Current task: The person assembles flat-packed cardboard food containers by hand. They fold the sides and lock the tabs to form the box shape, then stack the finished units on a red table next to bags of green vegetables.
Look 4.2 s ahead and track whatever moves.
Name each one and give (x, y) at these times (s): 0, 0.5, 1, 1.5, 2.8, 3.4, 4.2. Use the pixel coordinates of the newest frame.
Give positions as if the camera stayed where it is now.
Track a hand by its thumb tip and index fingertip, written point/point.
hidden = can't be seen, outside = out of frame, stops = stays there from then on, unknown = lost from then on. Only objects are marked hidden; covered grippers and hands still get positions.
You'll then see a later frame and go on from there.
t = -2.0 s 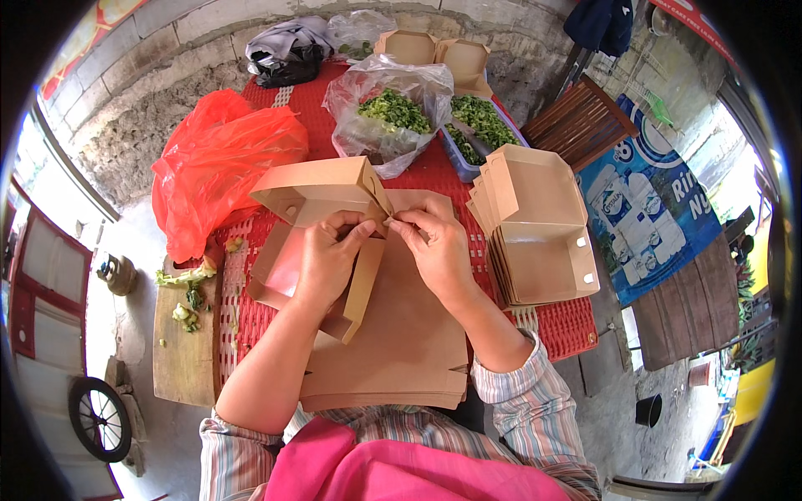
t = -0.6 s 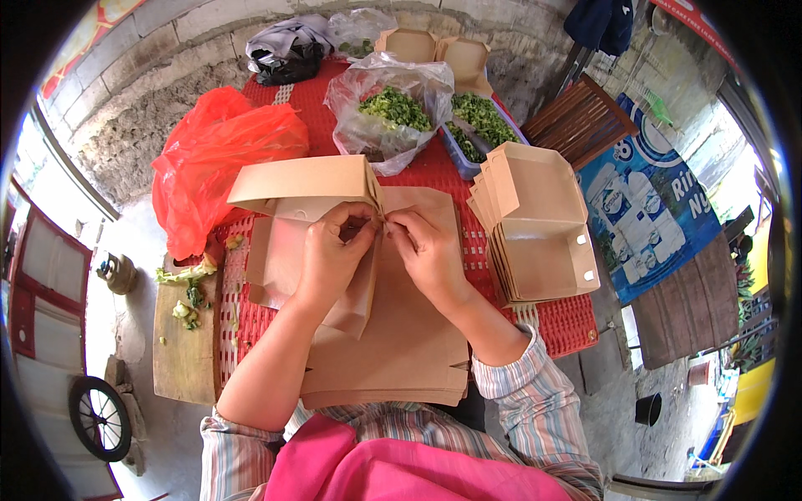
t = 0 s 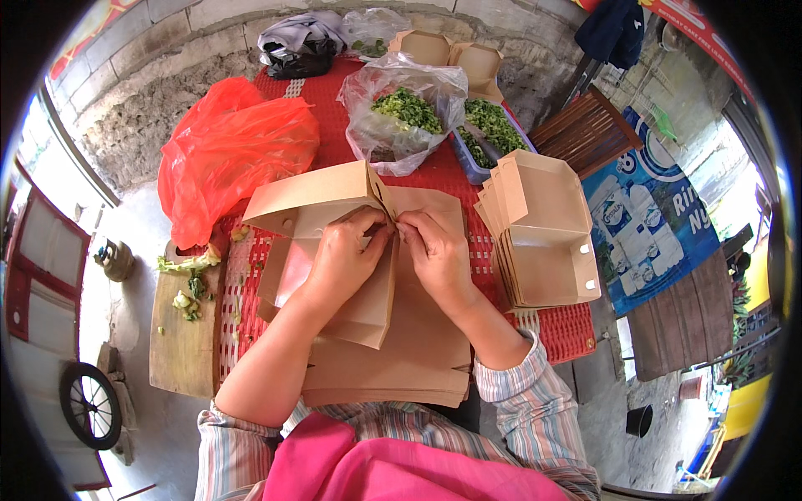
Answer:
brown cardboard clamshell food box: (320, 238) (318, 233) (328, 235) (388, 198) (347, 141) (296, 217) (299, 224)
left hand: (383, 229)/(383, 221) (376, 229)/(384, 217) (378, 237)/(390, 223) (409, 305)/(406, 254) (388, 240)/(386, 236) (363, 221)/(365, 216) (365, 222)/(366, 220)
right hand: (402, 226)/(402, 220) (397, 233)/(402, 222) (405, 232)/(417, 176) (457, 201)/(484, 176) (413, 208)/(415, 183) (393, 228)/(397, 215) (393, 226)/(393, 216)

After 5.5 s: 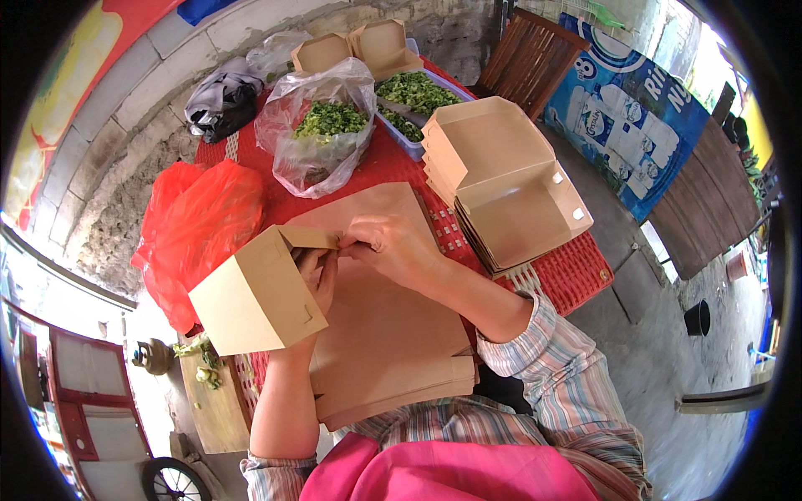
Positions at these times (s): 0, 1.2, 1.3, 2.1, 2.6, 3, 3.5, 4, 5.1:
brown cardboard clamshell food box: (263, 286) (302, 268) (298, 261) (287, 202) (277, 197) (266, 202) (264, 242) (296, 270) (290, 275)
left hand: (322, 252)/(322, 246) (361, 281)/(344, 244) (353, 284)/(347, 249) (331, 265)/(333, 243) (320, 275)/(331, 237) (304, 260)/(302, 241) (343, 274)/(296, 242) (304, 265)/(298, 263) (319, 256)/(311, 249)
right hand: (348, 254)/(345, 241) (375, 227)/(370, 165) (368, 222)/(374, 167) (349, 226)/(342, 191) (349, 230)/(331, 209) (329, 267)/(342, 177) (332, 273)/(319, 205) (335, 257)/(340, 240) (335, 249)/(334, 241)

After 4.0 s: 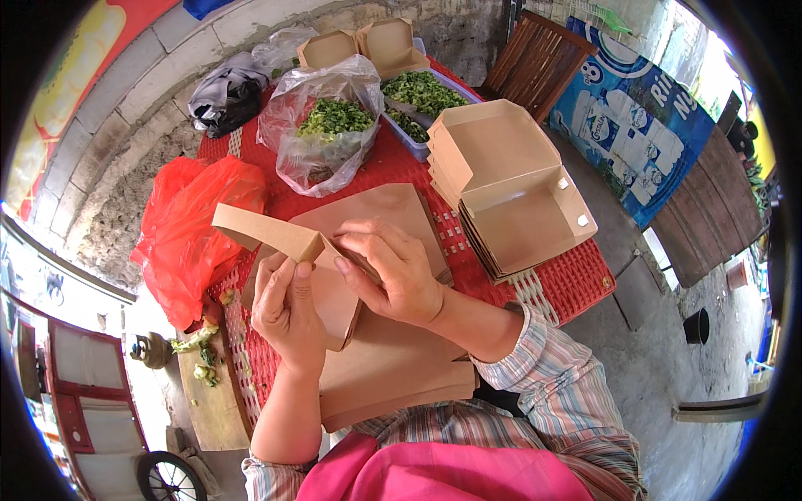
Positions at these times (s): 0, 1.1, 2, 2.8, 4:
brown cardboard clamshell food box: (298, 269) (292, 274) (286, 273) (303, 274) (332, 280)
left hand: (306, 264)/(300, 262) (321, 255)/(313, 248) (315, 259)/(307, 251) (314, 260)/(321, 239) (298, 263)/(270, 246)
right hand: (338, 257)/(344, 241) (338, 249)/(337, 241) (338, 251)/(342, 240) (344, 240)/(358, 227) (400, 193)/(406, 195)

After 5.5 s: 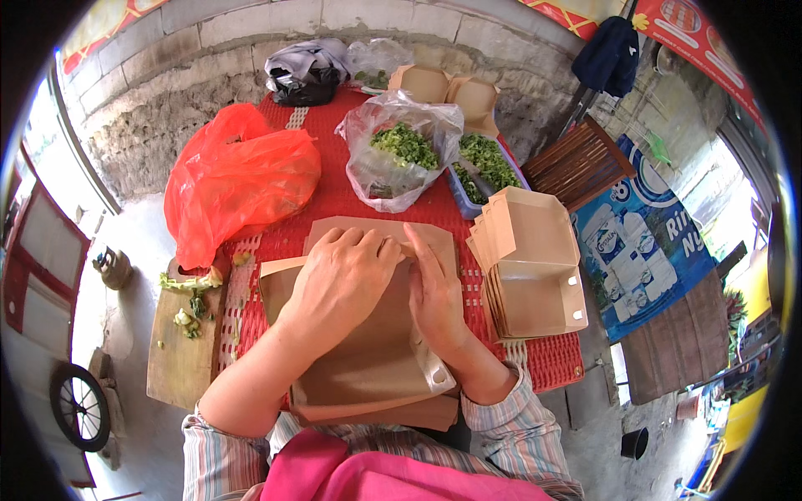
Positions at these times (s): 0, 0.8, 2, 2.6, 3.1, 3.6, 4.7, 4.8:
brown cardboard clamshell food box: (357, 328) (355, 300) (364, 327) (380, 271) (370, 225) (344, 209) stops
left hand: (387, 267)/(384, 255) (374, 205)/(373, 201) (384, 265)/(373, 245) (402, 187)/(407, 192) (401, 152)/(408, 157) (393, 154)/(400, 149) (380, 166)/(370, 107) (383, 166)/(379, 107)
right hand: (417, 267)/(410, 226) (396, 222)/(404, 170) (383, 248)/(377, 224) (417, 191)/(411, 178) (415, 157)/(408, 145) (404, 150)/(397, 142) (403, 159)/(410, 156) (406, 158)/(414, 156)

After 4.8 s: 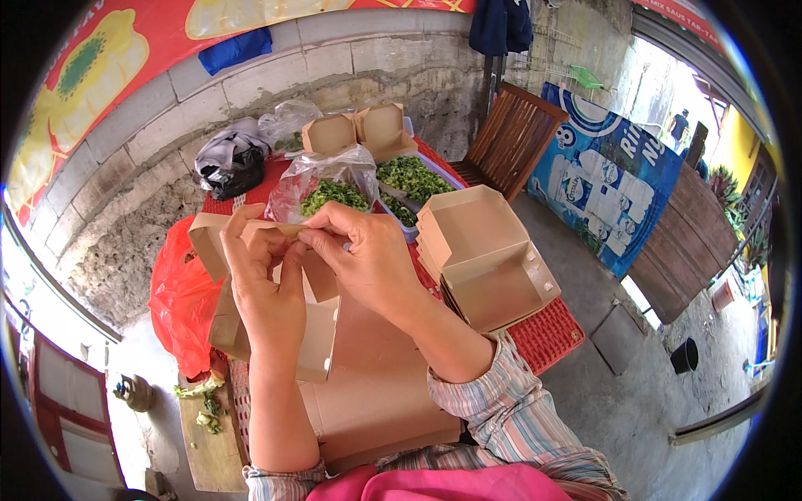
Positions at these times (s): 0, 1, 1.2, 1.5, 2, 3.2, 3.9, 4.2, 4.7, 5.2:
brown cardboard clamshell food box: (272, 297) (309, 349) (309, 351) (309, 344) (314, 346) (328, 311) (308, 313) (329, 335) (337, 332) (326, 337)
left hand: (292, 249)/(263, 207) (275, 265)/(277, 259) (280, 271)/(282, 268) (287, 266)/(282, 269) (246, 254)/(246, 262) (238, 247)/(221, 220) (305, 266)/(284, 240) (282, 245)/(300, 228) (310, 254)/(315, 246) (315, 261)/(316, 253)
right hand: (305, 236)/(311, 230) (300, 269)/(308, 258) (301, 274)/(309, 265) (295, 275)/(301, 265) (301, 277)/(311, 270) (338, 214)/(341, 216) (322, 259)/(302, 228) (313, 247)/(307, 232) (311, 256)/(311, 235) (320, 253)/(310, 239)

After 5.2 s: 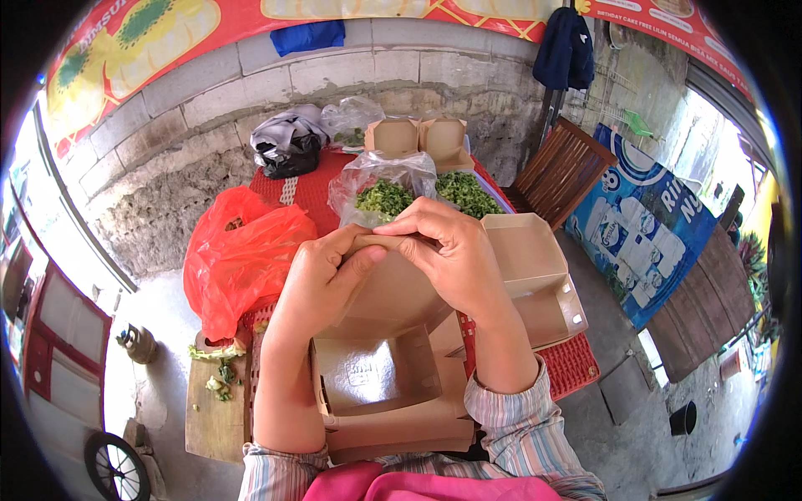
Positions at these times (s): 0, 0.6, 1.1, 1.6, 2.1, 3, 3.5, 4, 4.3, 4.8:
brown cardboard clamshell food box: (376, 326) (378, 325) (378, 304) (348, 269) (374, 218) (344, 248) (341, 248) (424, 222) (542, 232) (524, 276)
left hand: (380, 251)/(380, 244) (374, 246)/(370, 258) (335, 218)/(333, 243) (229, 199)/(256, 204) (282, 196)/(300, 196) (279, 211)/(279, 202) (282, 220)/(279, 215) (337, 216)/(337, 190) (490, 254)/(504, 224) (483, 285)/(485, 254)
right hand: (389, 244)/(382, 229) (380, 238)/(392, 236) (403, 212)/(416, 190) (412, 221)/(409, 223) (461, 181)/(463, 170) (405, 228)/(403, 212) (397, 231)/(389, 215) (507, 231)/(517, 185) (605, 249)/(603, 228) (575, 298)/(570, 281)

